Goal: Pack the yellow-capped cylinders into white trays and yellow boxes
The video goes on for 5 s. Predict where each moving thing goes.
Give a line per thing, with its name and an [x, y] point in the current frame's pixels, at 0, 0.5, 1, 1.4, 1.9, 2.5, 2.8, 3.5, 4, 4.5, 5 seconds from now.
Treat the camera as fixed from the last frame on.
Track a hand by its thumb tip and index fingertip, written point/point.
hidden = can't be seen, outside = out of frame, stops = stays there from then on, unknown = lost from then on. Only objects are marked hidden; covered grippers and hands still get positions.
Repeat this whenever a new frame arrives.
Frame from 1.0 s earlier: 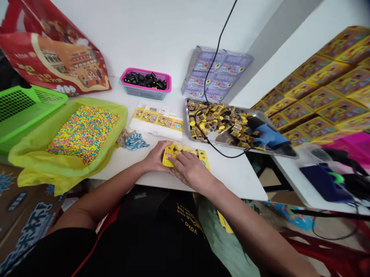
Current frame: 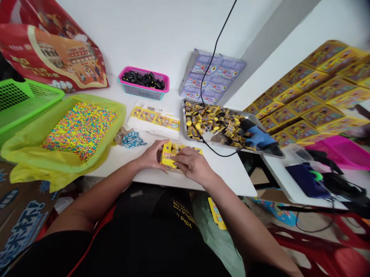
left hand: [167, 174]/[170, 140] [167, 173]/[169, 140] [168, 170]/[169, 139] [168, 169]/[169, 138] [167, 170]/[169, 139] [166, 172]/[169, 139] [167, 172]/[168, 139] [167, 172]/[168, 140] [167, 171]/[167, 139] [173, 167]/[178, 150] [174, 168]/[178, 149]
right hand: [175, 162]/[169, 160] [174, 164]/[172, 160] [172, 165]/[168, 160] [171, 164]/[166, 157] [172, 162]/[166, 158] [172, 162]/[168, 159] [173, 160]/[172, 159] [176, 161]/[176, 164] [168, 159]/[169, 165] [185, 163]/[182, 159] [193, 165]/[189, 159]

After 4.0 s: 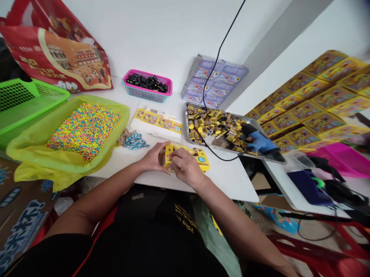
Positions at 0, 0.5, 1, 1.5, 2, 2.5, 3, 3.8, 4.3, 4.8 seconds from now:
left hand: [169, 174]/[170, 142] [176, 170]/[181, 153] [177, 171]/[181, 152] [181, 169]/[181, 152] [180, 169]/[179, 151] [179, 172]/[178, 147] [177, 172]/[176, 145] [172, 171]/[173, 140] [173, 172]/[174, 140] [177, 176]/[178, 144]
right hand: [171, 162]/[172, 167] [188, 166]/[185, 162] [196, 168]/[193, 162] [198, 168]/[194, 162] [198, 167]/[194, 162] [201, 166]/[195, 162] [201, 168]/[197, 162] [194, 166]/[194, 169] [174, 162]/[183, 164] [174, 163]/[180, 167]

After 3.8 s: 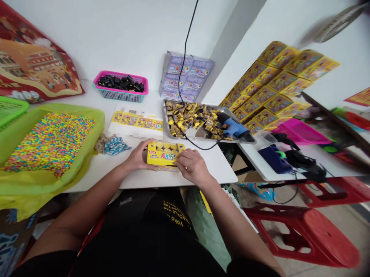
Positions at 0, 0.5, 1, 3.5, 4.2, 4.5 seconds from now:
yellow box filled with yellow-capped cylinders: [165, 155] [164, 154] [166, 154] [173, 151] [171, 151] [170, 152]
blue tape dispenser with green wheel: [276, 159] [276, 159] [276, 159] [254, 159] [220, 161] [219, 160]
left hand: [155, 170]/[153, 139] [155, 171]/[153, 139] [160, 174]/[157, 142] [173, 162]/[178, 159] stops
right hand: [174, 162]/[175, 165] [154, 161]/[163, 162] [155, 162]/[161, 165] [255, 167]/[260, 170] [232, 164]/[233, 169] [232, 164]/[233, 167]

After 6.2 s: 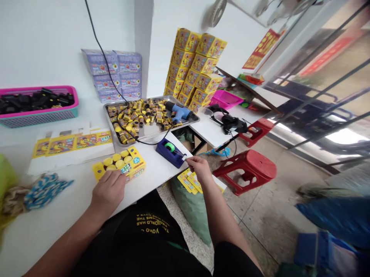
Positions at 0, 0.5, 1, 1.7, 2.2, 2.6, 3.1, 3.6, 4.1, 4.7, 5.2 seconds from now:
yellow box filled with yellow-capped cylinders: [120, 168] [119, 167] [117, 169] [120, 166] [121, 166] [123, 166] [95, 181] [52, 185] [41, 194] [41, 194] [48, 186]
empty yellow and white folding carton: [72, 148] [72, 148] [72, 148] [72, 148] [72, 148] [72, 148] [72, 148] [70, 147] [71, 138] [90, 114] [104, 137]
bag-lined green basket of colorful beads: [6, 185] [6, 185] [6, 185] [6, 185] [6, 185] [6, 185] [6, 185] [6, 185] [6, 185] outside outside
left hand: [123, 177]/[126, 179] [121, 177]/[123, 181] [121, 177]/[123, 181] [123, 177]/[125, 181] [126, 180]/[131, 172] [135, 172]/[132, 167] [106, 190]/[93, 170] [69, 190]/[47, 174] outside outside [73, 189]/[49, 169]
right hand: [185, 158]/[188, 162] [184, 159]/[187, 162] [174, 173]/[176, 175] [128, 172]/[134, 165] [130, 175]/[140, 173] [136, 178]/[144, 178] [130, 168]/[139, 168] [91, 160]/[93, 155] [102, 140]/[102, 141] [121, 132]/[130, 138] [145, 145]/[150, 145]

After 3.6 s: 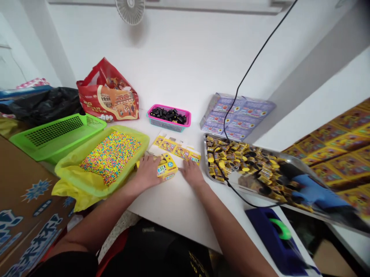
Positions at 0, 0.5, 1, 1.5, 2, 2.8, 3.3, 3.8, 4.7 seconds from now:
yellow box filled with yellow-capped cylinders: [158, 167] [157, 170] [157, 170] [159, 167] [141, 165] [138, 167] stops
empty yellow and white folding carton: [176, 150] [180, 145] [228, 145] [231, 169] [222, 190] [211, 200] [247, 239] outside [205, 226]
bag-lined green basket of colorful beads: [109, 157] [109, 157] [116, 142] [124, 132] stops
left hand: [164, 178]/[160, 159] [116, 179]/[111, 169] [116, 152]/[115, 151] [166, 180]/[164, 157] [161, 168]/[154, 148] [197, 190]/[193, 188] unknown
right hand: [179, 167]/[182, 164] [197, 158]/[195, 159] [246, 174]/[244, 182] [277, 208]/[269, 207] [263, 212]/[255, 215] [227, 199]/[229, 192] [269, 251]/[224, 208] [251, 272]/[234, 249] [218, 230]/[210, 229]

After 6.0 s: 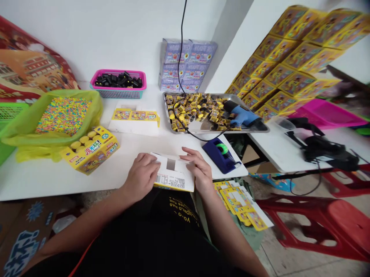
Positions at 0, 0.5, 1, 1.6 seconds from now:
empty yellow and white folding carton: [172, 173] [167, 174] [166, 174] [169, 205]
left hand: [156, 168]/[161, 169] [153, 165]/[158, 156] [159, 160]/[156, 154] [154, 166]/[158, 164]
right hand: [187, 164]/[180, 159] [175, 168]/[173, 158] [174, 170]/[175, 162] [186, 175]/[186, 180]

